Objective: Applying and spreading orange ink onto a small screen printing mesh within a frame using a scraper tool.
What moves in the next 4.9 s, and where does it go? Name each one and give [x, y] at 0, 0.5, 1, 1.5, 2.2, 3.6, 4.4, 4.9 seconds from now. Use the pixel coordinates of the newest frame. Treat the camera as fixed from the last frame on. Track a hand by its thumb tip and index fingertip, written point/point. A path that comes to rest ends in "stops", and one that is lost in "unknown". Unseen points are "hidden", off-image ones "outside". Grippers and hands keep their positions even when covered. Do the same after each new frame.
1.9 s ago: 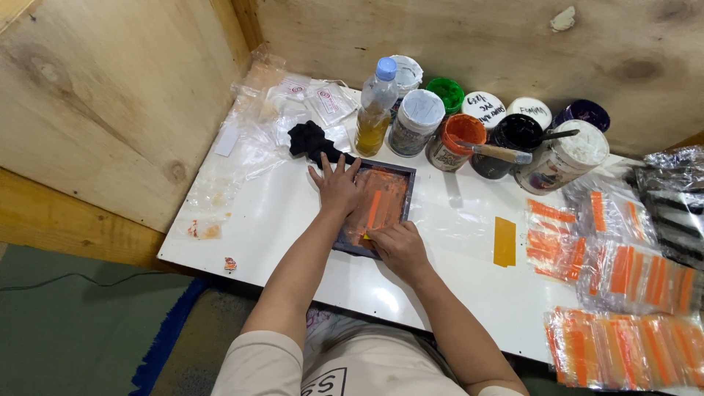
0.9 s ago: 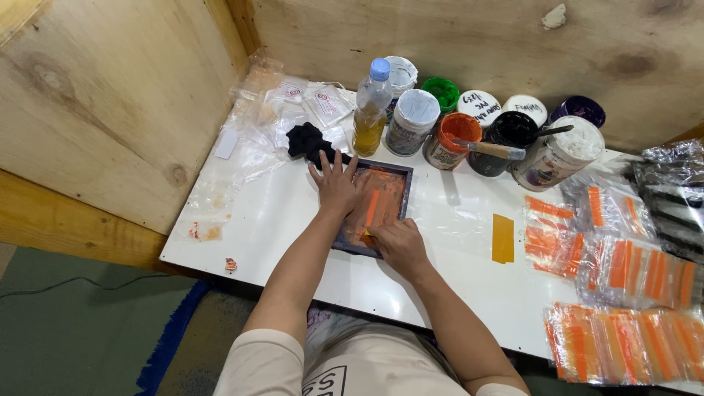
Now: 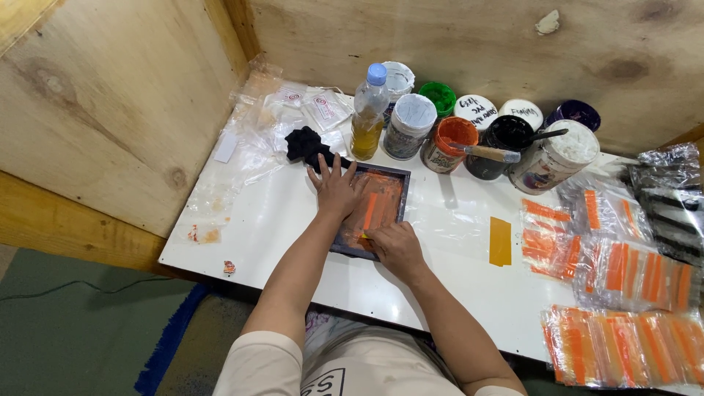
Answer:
small yellow scraper: [364, 235] [364, 235] [388, 219] [375, 181] [367, 198] [369, 186] [359, 230] [382, 180]
right hand: [371, 239]/[368, 235] [370, 238]/[367, 235] [389, 220]/[388, 211] [378, 185]/[371, 176] [371, 200]/[368, 201] [375, 185]/[373, 188] [367, 233]/[366, 233] [384, 185]/[381, 179]

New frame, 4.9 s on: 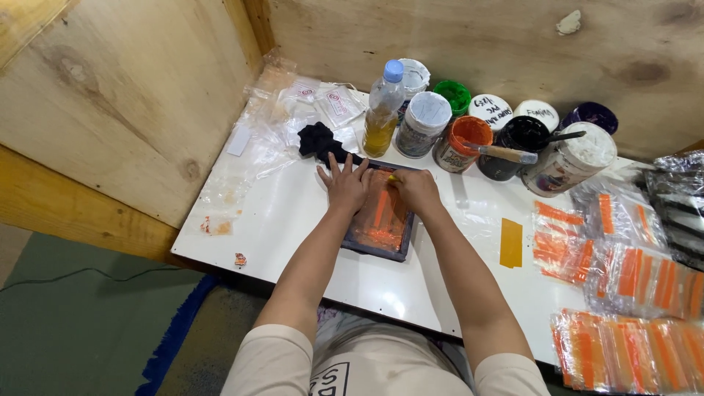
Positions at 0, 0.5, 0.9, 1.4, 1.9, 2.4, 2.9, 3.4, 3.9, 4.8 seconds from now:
small yellow scraper: [393, 178] [389, 201] [382, 225] [382, 223] [379, 225] [380, 225] [377, 223] [378, 223] [380, 220] [378, 235]
right hand: [395, 182]/[392, 176] [392, 205]/[391, 203] [387, 227]/[386, 229] [384, 230]/[380, 231] [386, 227]/[384, 226] [384, 228]/[384, 230] [388, 227]/[381, 217] [388, 227]/[381, 219] [388, 225]/[383, 215] [382, 237]/[381, 235]

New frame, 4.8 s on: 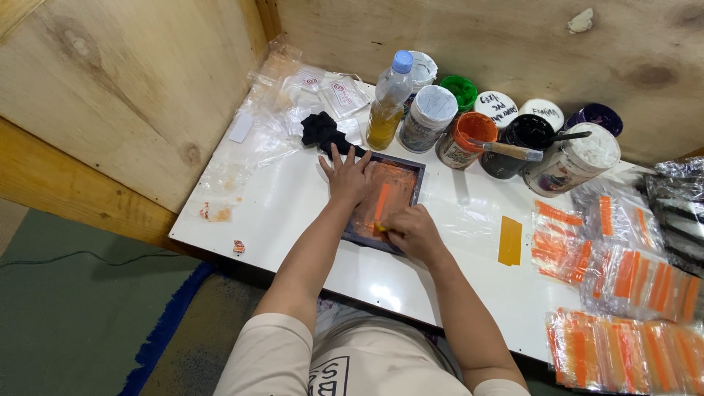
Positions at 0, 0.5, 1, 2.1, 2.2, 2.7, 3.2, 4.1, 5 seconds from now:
small yellow scraper: [381, 228] [400, 198] [382, 181] [390, 176] [387, 172] [374, 189] [364, 217] [378, 196] [381, 218]
right hand: [385, 230]/[384, 227] [401, 200]/[400, 190] [382, 182]/[378, 170] [392, 179]/[392, 174] [390, 176]/[387, 168] [372, 185]/[374, 187] [366, 220]/[371, 222] [379, 199]/[380, 200] [385, 222]/[384, 221]

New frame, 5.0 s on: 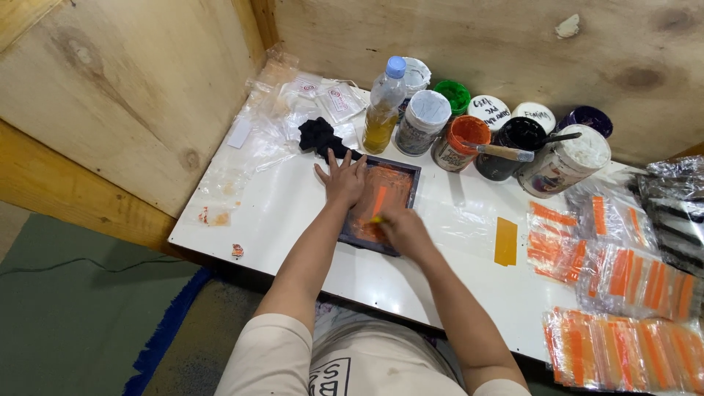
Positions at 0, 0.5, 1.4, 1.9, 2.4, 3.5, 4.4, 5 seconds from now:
small yellow scraper: [376, 220] [381, 210] [390, 211] [393, 210] [393, 190] [388, 223] [383, 226] [370, 239]
right hand: [381, 224]/[380, 223] [386, 214]/[384, 211] [396, 214]/[394, 213] [401, 211]/[398, 212] [399, 194]/[399, 192] [388, 231]/[386, 229] [391, 228]/[386, 223] [378, 245]/[377, 246]

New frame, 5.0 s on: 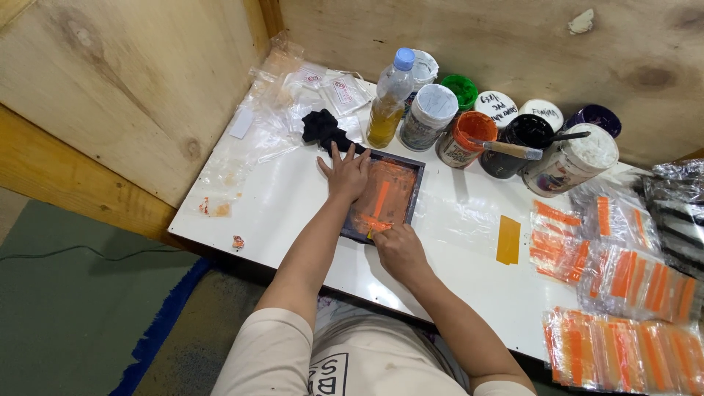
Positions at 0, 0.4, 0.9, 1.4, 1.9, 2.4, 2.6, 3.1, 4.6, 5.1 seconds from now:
small yellow scraper: [372, 234] [393, 219] [390, 208] [373, 206] [356, 210] [369, 207] [382, 196] [366, 196] [386, 167] [368, 193]
right hand: [380, 240]/[379, 242] [397, 221]/[397, 218] [395, 210]/[392, 203] [377, 210]/[372, 204] [358, 213]/[369, 218] [374, 213]/[374, 209] [385, 203]/[382, 196] [370, 199]/[372, 198] [390, 173]/[388, 165] [371, 196]/[374, 196]

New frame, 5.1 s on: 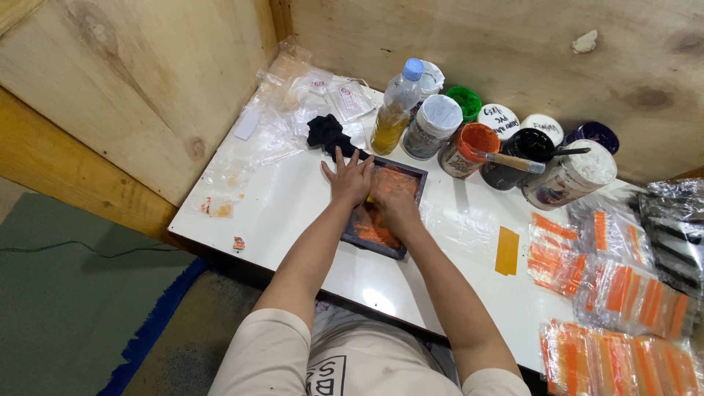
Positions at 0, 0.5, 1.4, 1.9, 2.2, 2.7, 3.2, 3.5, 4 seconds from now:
small yellow scraper: [371, 200] [377, 203] [383, 193] [375, 217] [374, 216] [375, 216] [378, 220] [395, 212] [367, 228]
left hand: [371, 163]/[373, 159] [371, 164]/[374, 159] [374, 166]/[373, 157] [377, 166]/[373, 158] [379, 180]/[372, 163] [369, 189]/[366, 177] [369, 190]/[365, 178] [365, 179]/[363, 171] [375, 175]/[373, 167]
right hand: [373, 204]/[377, 203] [376, 210]/[376, 210] [379, 195]/[383, 194] [378, 220]/[381, 225] [382, 218]/[384, 224] [381, 218]/[385, 223] [379, 228]/[380, 225] [399, 217]/[396, 202] [372, 228]/[369, 226]

